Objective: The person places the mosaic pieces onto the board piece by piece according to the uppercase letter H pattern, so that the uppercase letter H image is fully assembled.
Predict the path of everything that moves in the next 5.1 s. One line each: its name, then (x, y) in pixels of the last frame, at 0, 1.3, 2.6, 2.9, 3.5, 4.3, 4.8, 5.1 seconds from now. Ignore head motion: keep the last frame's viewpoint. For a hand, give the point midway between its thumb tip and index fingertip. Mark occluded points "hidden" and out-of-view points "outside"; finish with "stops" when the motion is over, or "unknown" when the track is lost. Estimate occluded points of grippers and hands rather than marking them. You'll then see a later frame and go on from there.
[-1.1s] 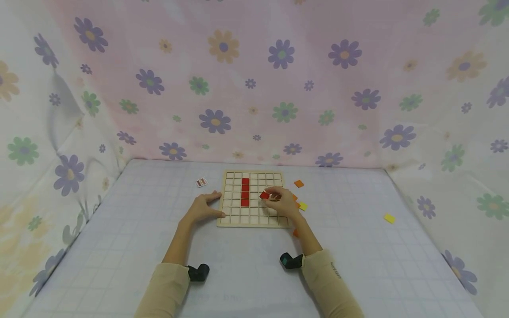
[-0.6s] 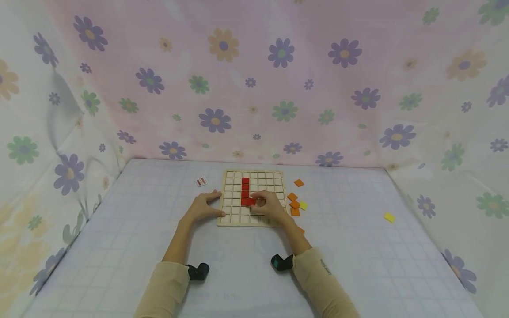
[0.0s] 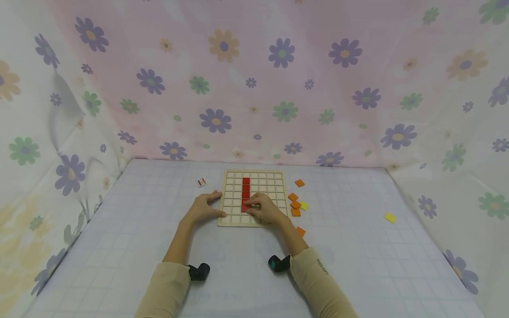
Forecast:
yellow square tile: (304, 207) hidden (304, 205) (305, 204) (301, 200) (275, 192) (259, 193) (255, 193)
right hand: (249, 209) (288, 192) (308, 205) (308, 205) (306, 200) (279, 193) (262, 193) (258, 194)

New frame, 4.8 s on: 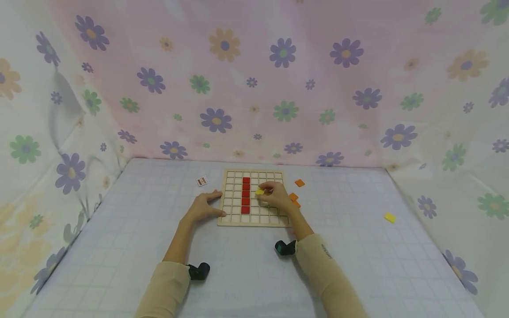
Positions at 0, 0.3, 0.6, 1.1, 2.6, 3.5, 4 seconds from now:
right hand: (263, 193) (259, 194) (258, 194) (258, 196) (332, 198) (396, 217) (393, 218)

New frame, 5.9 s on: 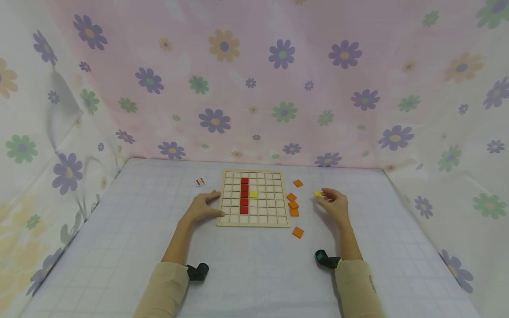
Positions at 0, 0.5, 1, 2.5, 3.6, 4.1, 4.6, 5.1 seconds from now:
yellow square tile: (318, 193) (289, 191) (271, 191) (262, 195) stops
right hand: (325, 195) (296, 192) (277, 192) (267, 195) (269, 194) (299, 183) (307, 185) (306, 184)

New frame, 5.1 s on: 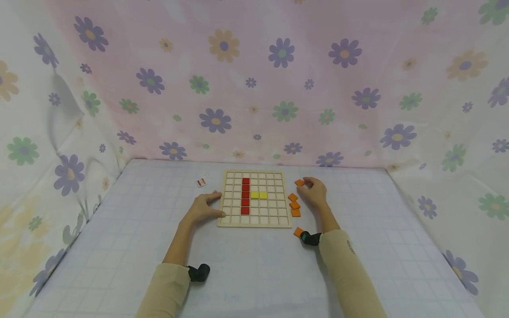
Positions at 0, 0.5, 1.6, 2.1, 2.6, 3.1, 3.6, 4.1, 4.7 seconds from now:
orange square tile: (300, 183) (299, 185) (272, 181) stops
right hand: (307, 184) (305, 185) (278, 181) (276, 181) (276, 181) (284, 180) (304, 195) (300, 204) (301, 204)

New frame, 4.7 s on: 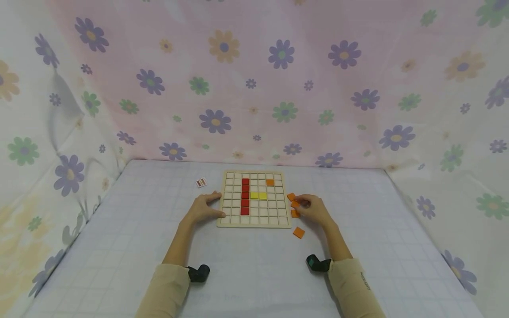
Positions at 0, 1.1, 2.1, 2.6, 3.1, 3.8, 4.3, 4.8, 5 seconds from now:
orange square tile: (295, 203) (289, 193) (272, 188) stops
right hand: (301, 205) (294, 195) (277, 189) (276, 189) (277, 189) (274, 188) (274, 189) (283, 184) (298, 183)

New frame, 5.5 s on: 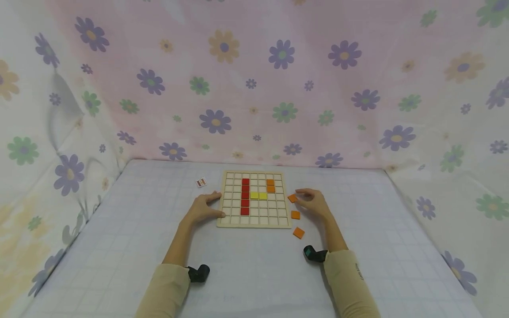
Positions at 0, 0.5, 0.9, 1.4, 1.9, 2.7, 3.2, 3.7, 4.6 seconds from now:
orange square tile: (292, 199) (293, 198) (294, 197) (294, 194) (287, 192) (273, 191) (272, 193) stops
right hand: (302, 197) (299, 199) (301, 199) (301, 197) (293, 194) (279, 193) (279, 195) (277, 196) (288, 195)

